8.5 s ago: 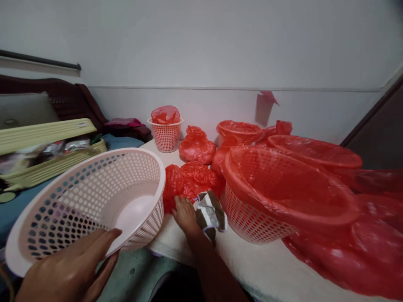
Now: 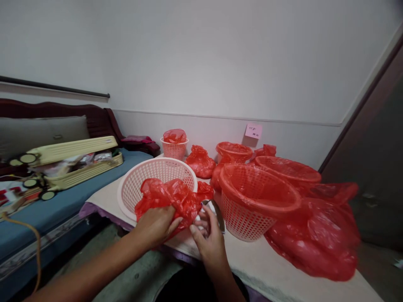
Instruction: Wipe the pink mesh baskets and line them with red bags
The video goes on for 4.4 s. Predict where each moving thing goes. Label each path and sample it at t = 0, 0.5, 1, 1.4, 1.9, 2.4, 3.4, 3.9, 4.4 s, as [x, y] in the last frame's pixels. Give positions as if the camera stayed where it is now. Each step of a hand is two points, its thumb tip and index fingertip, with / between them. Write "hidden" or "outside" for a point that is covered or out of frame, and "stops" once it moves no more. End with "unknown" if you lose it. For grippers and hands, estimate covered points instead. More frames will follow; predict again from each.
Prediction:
pink mesh basket: [157, 185] [166, 191] [167, 198] [172, 198] [175, 212] [178, 220] [180, 225] [177, 228] [176, 229]
red plastic bag: [169, 203] [173, 221] [173, 218] [165, 219] [173, 236] [181, 236] [180, 231] [178, 230] [177, 229]
left hand: [181, 218]/[174, 219] [173, 220]/[174, 210] [161, 192]/[165, 189] [146, 183]/[143, 186] [145, 193]/[145, 195] [153, 198]/[148, 200] [157, 183]/[157, 190] [156, 174]/[153, 183] [156, 173]/[152, 180]
right hand: [192, 224]/[202, 207] [198, 211]/[195, 207] [201, 201]/[199, 212] [202, 204]/[201, 213] [208, 202]/[209, 191] [217, 195]/[211, 196] [215, 178]/[216, 186] [211, 176]/[215, 185] [210, 176]/[211, 182]

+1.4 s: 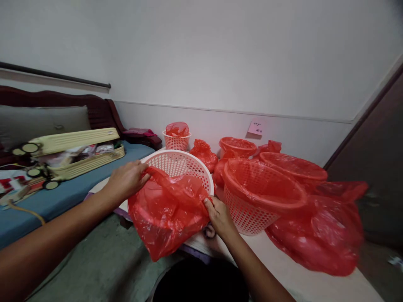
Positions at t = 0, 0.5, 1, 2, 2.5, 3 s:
pink mesh basket: [175, 191] [178, 205] [181, 213] [183, 218] [181, 221] [180, 222]
red plastic bag: [169, 211] [177, 229] [185, 229] [184, 224] [182, 223] [181, 222]
left hand: [150, 175]/[146, 178] [149, 186]/[148, 188] [157, 190]/[152, 193] [161, 176]/[161, 183] [160, 167]/[157, 176] [160, 166]/[156, 173]
right hand: [206, 198]/[204, 207] [213, 197]/[215, 186] [222, 190]/[216, 190] [221, 172]/[221, 181] [217, 171]/[220, 180] [216, 171]/[216, 176]

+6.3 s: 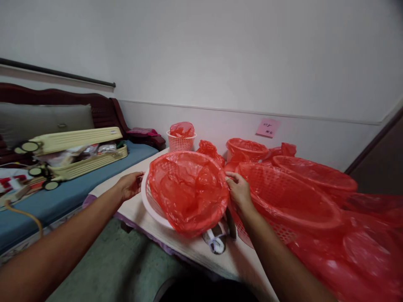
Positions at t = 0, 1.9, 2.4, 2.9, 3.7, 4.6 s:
red plastic bag: [188, 190] [182, 178] [185, 179] [184, 176] [186, 177] [186, 183]
right hand: [224, 176]/[224, 174] [220, 178]/[223, 176] [223, 182]/[226, 181] [220, 186]/[222, 185] [218, 191]/[220, 188] [218, 197]/[219, 195]

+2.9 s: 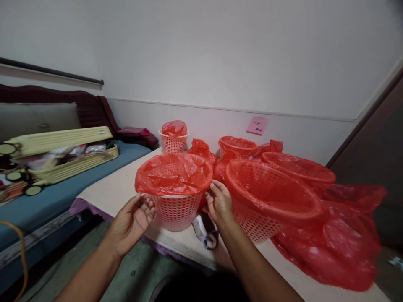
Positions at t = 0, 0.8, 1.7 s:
left hand: [143, 197]/[147, 196] [147, 186]/[151, 193] [141, 201]/[142, 202]
right hand: [210, 183]/[213, 182] [209, 188]/[211, 185] [208, 194]/[210, 192]

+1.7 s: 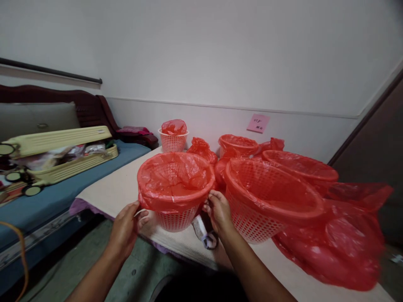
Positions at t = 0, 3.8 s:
right hand: [208, 193]/[209, 192] [196, 215]/[196, 219]

